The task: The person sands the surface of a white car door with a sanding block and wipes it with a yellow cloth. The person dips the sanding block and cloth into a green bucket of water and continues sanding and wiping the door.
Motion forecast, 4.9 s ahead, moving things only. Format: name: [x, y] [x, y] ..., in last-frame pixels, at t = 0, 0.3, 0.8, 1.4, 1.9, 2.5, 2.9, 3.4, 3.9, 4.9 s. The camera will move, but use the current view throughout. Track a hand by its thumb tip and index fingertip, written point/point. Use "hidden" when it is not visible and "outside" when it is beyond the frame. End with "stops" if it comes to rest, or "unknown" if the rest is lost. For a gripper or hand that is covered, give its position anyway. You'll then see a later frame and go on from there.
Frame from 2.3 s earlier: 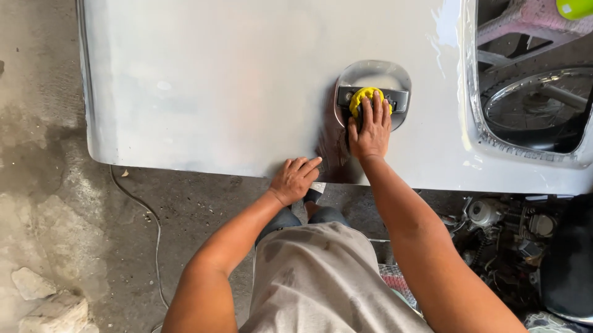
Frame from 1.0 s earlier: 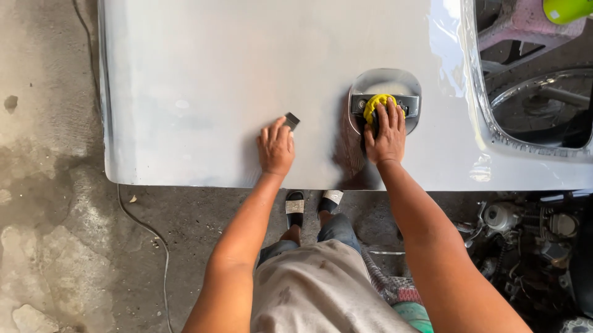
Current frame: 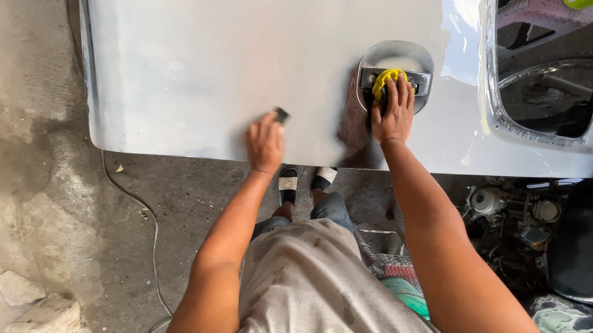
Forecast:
small black sanding block: [280, 116] [344, 167] [338, 168] [328, 152] [314, 160] [264, 135] [314, 150] [324, 133] [323, 115] [302, 47]
yellow cloth with dark gray wad: [390, 85] [390, 85] [390, 84] [390, 86] [336, 105] [350, 94] [350, 94] [353, 93] [351, 92] [335, 45]
left hand: [279, 128]/[278, 125] [329, 169]/[330, 163] [329, 178]/[331, 172] [319, 167]/[320, 161] [305, 171]/[304, 168] [261, 146]/[262, 142] [303, 159]/[306, 155] [316, 145]/[320, 140] [315, 124]/[314, 122] [297, 64]/[302, 50]
right hand: [375, 106]/[389, 79] [376, 106]/[389, 79] [375, 107]/[387, 80] [379, 106]/[387, 81] [334, 119]/[335, 100] [340, 114]/[349, 90] [340, 112]/[350, 90] [344, 112]/[353, 90] [342, 111]/[351, 87] [321, 63]/[328, 39]

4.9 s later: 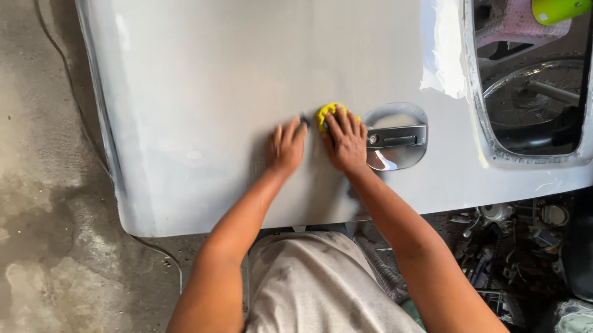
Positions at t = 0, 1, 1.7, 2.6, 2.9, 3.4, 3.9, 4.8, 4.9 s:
small black sanding block: [304, 123] [308, 84] [310, 113] [308, 109] [306, 106] [307, 79] [275, 61] [280, 175] [275, 144]
left hand: [301, 138]/[304, 125] [303, 100]/[308, 90] [303, 129]/[309, 118] [300, 123]/[306, 112] [302, 120]/[306, 111] [309, 94]/[307, 82] [276, 80]/[279, 67] [267, 179]/[276, 171] [263, 155]/[272, 146]
right hand: [323, 136]/[328, 114] [329, 124]/[335, 104] [326, 129]/[331, 110] stops

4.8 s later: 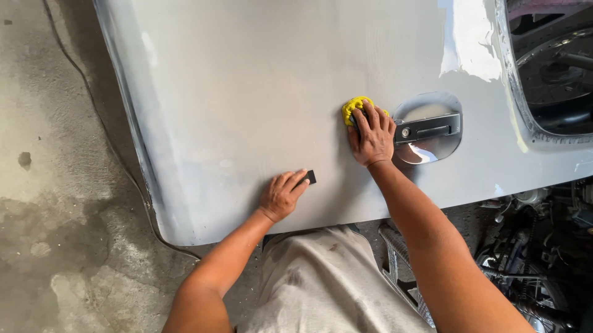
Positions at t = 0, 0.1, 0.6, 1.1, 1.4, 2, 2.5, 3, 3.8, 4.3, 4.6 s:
small black sanding block: [309, 178] [301, 146] [306, 185] [307, 186] [307, 183] [328, 160] [332, 122] [328, 140] [324, 145] [333, 193] [366, 91]
yellow cloth with dark gray wad: [359, 111] [359, 110] [357, 114] [281, 117] [351, 168] [367, 129] [366, 131] [366, 131] [306, 177] [304, 151] [299, 121]
left hand: [297, 182]/[305, 173] [290, 159]/[298, 149] [296, 198]/[304, 188] [295, 199]/[304, 191] [296, 195]/[305, 186] [318, 169]/[325, 161] [323, 137]/[330, 126] [318, 149]/[325, 133] [300, 175]/[304, 158] [321, 166]/[323, 146] [317, 136]/[314, 114]
right hand: [350, 130]/[354, 109] [350, 129]/[353, 109] [346, 129]/[350, 108] [282, 138]/[273, 120] [351, 184]/[343, 166] [356, 147]/[363, 127] [355, 147]/[363, 128] [355, 148]/[363, 128] [335, 157]/[327, 139] [344, 204]/[333, 190] [365, 111]/[365, 93]

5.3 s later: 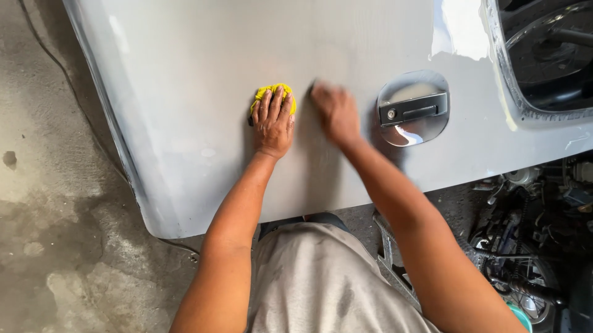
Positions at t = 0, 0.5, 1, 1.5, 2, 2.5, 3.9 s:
small black sanding block: [315, 90] [357, 78] [360, 93] [359, 95] [310, 177] [300, 203] [322, 96]
yellow cloth with dark gray wad: [273, 101] [272, 121] [274, 130] [273, 133] [253, 133] [256, 128] [241, 137]
left hand: [293, 116]/[289, 92] [291, 139]/[283, 115] [290, 147]/[281, 125] [288, 153]/[279, 132] [270, 151]/[261, 134] [274, 149]/[263, 131] [259, 154]/[247, 138]
right hand: [328, 112]/[314, 91] [357, 98]/[354, 80] [361, 110]/[358, 93] [365, 113]/[358, 94] [327, 177]/[309, 175] [318, 210]/[300, 205] [334, 113]/[321, 96]

